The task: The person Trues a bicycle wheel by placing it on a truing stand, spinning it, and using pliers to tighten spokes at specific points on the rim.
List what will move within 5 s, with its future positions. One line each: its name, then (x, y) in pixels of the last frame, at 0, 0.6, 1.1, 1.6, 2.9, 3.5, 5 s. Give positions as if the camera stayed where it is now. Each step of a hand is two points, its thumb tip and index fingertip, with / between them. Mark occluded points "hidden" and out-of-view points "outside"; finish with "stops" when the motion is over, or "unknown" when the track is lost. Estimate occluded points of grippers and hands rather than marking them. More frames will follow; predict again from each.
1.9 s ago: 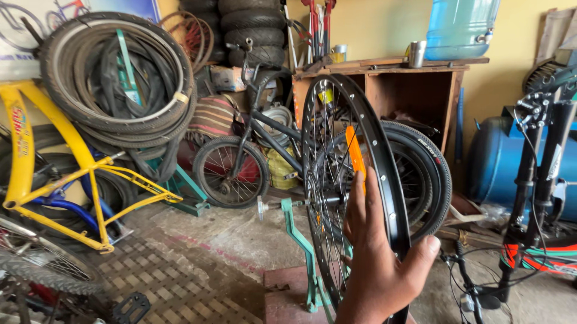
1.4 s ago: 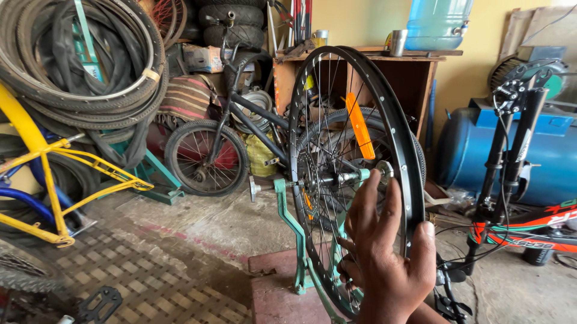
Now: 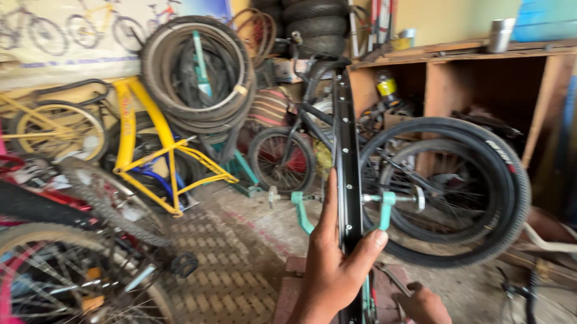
black bicycle wheel without tire, with orange reflectors: (347, 193) (365, 195) (347, 193) (333, 193) (290, 214) (318, 199) (309, 205)
red and black handled pliers: hidden (403, 272) hidden hidden (279, 85) (299, 103) (241, 92)
left hand: (378, 231)/(332, 171) (397, 220)/(355, 169) (377, 207)/(334, 154) (366, 211)/(329, 160) (290, 180)/(311, 187) (335, 225)/(330, 193) (287, 165)/(300, 170)
right hand: (398, 294)/(407, 287) (377, 306)/(379, 290) (378, 299)/(395, 294) (404, 293)/(407, 292) outside outside outside

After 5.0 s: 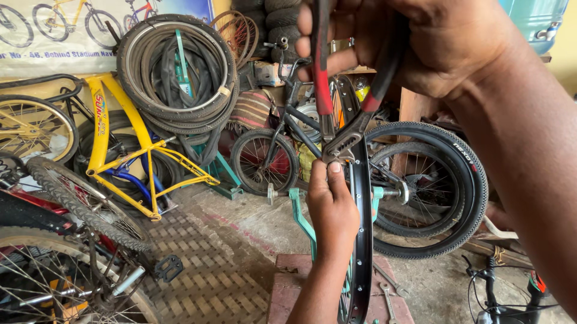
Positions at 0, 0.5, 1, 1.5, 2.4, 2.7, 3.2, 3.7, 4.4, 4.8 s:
black bicycle wheel without tire, with orange reflectors: (353, 198) (354, 195) (356, 196) (356, 195) (352, 193) (355, 191) (366, 193) stops
red and black handled pliers: (347, 99) (373, 100) (386, 101) (380, 104) (442, 63) (454, 179) (408, 253) (381, 298) (397, 292) (383, 293)
left hand: (335, 163)/(342, 167) (335, 160)/(340, 166) (338, 161)/(346, 164) (339, 163)/(345, 168) (369, 184)/(335, 149) (383, 188)/(342, 147) (406, 187)/(352, 140) (404, 188)/(351, 139) (402, 191)/(351, 142) (404, 193)/(351, 142)
right hand: outside outside/(399, 4) outside/(427, 22) outside/(413, 17) outside (479, 143)/(471, 137) (365, 268)/(367, 255) (351, 264)/(353, 249) (372, 248)/(371, 234) (359, 263)/(361, 248)

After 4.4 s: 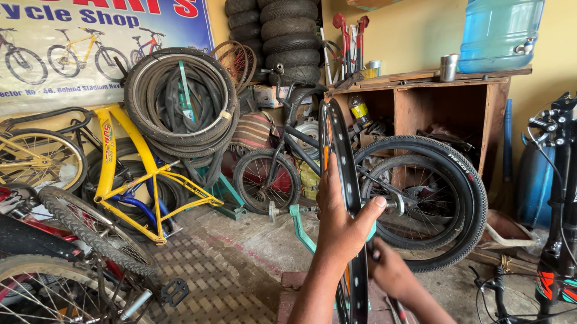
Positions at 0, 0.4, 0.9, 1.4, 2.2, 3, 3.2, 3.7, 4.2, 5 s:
red and black handled pliers: (393, 304) (380, 306) (384, 292) (397, 266) (300, 257) (320, 253) (317, 258) (320, 261) (317, 262) (315, 257)
left hand: (382, 200)/(331, 155) (384, 202)/(332, 155) (384, 201)/(330, 155) (381, 204)/(329, 159) (311, 246)/(310, 251) (334, 242)/(333, 243) (326, 242)/(325, 246) (332, 246)/(334, 255) (321, 243)/(324, 250) (311, 227)/(321, 231)
right hand: (366, 260)/(365, 245) (354, 275)/(357, 260) (362, 257)/(356, 238) (382, 217)/(385, 212) (355, 187)/(374, 147) (358, 224)/(374, 169) (360, 223)/(374, 168) stops

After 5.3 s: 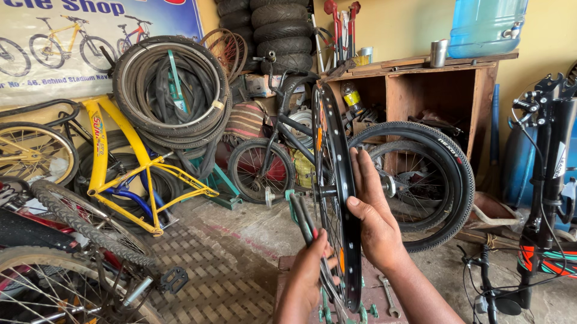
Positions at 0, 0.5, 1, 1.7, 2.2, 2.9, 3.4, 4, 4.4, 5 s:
black bicycle wheel without tire, with orange reflectors: (337, 193) (339, 191) (341, 190) (336, 172) (333, 177) (325, 195) (336, 190) (339, 184) (342, 179) (341, 178)
red and black handled pliers: (317, 250) (315, 236) (314, 227) (436, 165) (387, 251) hidden hidden (369, 265) stops
small round metal spoke key: hidden hidden hidden hidden hidden hidden hidden (431, 275) (360, 272) (362, 286)
left hand: (322, 229)/(329, 244) (312, 211)/(323, 222) (303, 200)/(317, 203) (459, 150)/(406, 126) (369, 180)/(340, 147) (453, 205)/(417, 163) (473, 229)/(443, 175) (421, 190)/(394, 160) (352, 189)/(346, 195) (349, 235)/(343, 238)
right hand: (353, 203)/(363, 152) (355, 202)/(364, 151) (358, 202)/(367, 152) (408, 215)/(428, 165) (381, 264)/(393, 257) outside outside (431, 263)/(432, 268) (368, 273)/(362, 265) (361, 290)/(367, 285)

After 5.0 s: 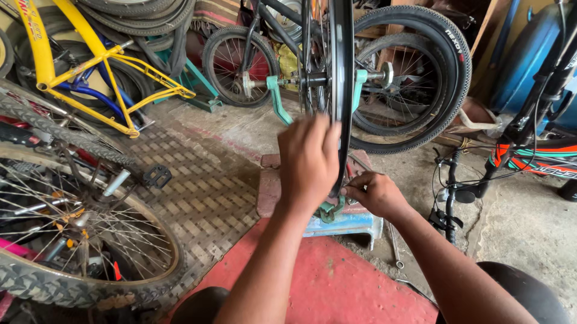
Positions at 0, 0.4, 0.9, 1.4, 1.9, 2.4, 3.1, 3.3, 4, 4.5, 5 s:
black bicycle wheel without tire, with orange reflectors: (329, 79) (326, 78) (326, 78) (326, 78) (326, 78) (326, 78) (324, 79) (323, 80) (325, 80) (329, 78) (322, 70)
small round metal spoke key: (343, 191) (347, 186) (347, 192) (346, 193) (346, 193) (345, 194) (350, 185) (351, 182) (355, 179) (358, 164) (340, 169)
left hand: (335, 129)/(328, 134) (312, 205)/(299, 187) (311, 207)/(295, 185) (311, 208)/(294, 189) (311, 208)/(294, 189) (311, 208)/(294, 189) (322, 197)/(320, 193) (323, 196)/(319, 196) (326, 188)/(320, 183) (330, 190)/(322, 180) (329, 195)/(325, 190)
right hand: (342, 194)/(348, 189) (346, 191)/(352, 189) (345, 194)/(350, 190) (344, 196)/(351, 192) (343, 195)/(351, 192) (342, 195)/(349, 193) (347, 186)/(356, 186) (347, 182)/(355, 184) (351, 180)/(357, 180) (358, 166)/(354, 159) (346, 167)/(341, 155)

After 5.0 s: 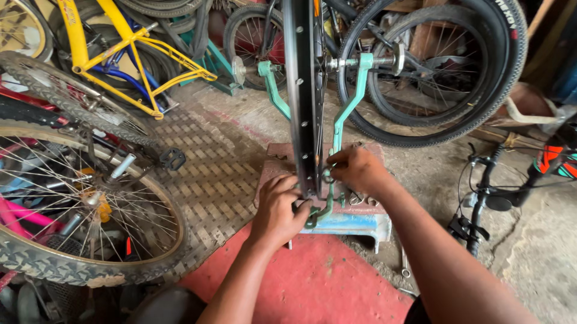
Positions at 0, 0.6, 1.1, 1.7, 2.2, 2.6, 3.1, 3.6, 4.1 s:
small round metal spoke key: (328, 175) (318, 177) (321, 180) (329, 165) (347, 156) (348, 151) (335, 159) stops
right hand: (333, 173)/(332, 159) (324, 180)/(321, 170) (323, 184)/(320, 176) (335, 164)/(333, 158) (345, 158)/(339, 151) (347, 150)/(342, 145) (338, 158)/(334, 147) (338, 156)/(335, 152) (339, 152)/(338, 149)

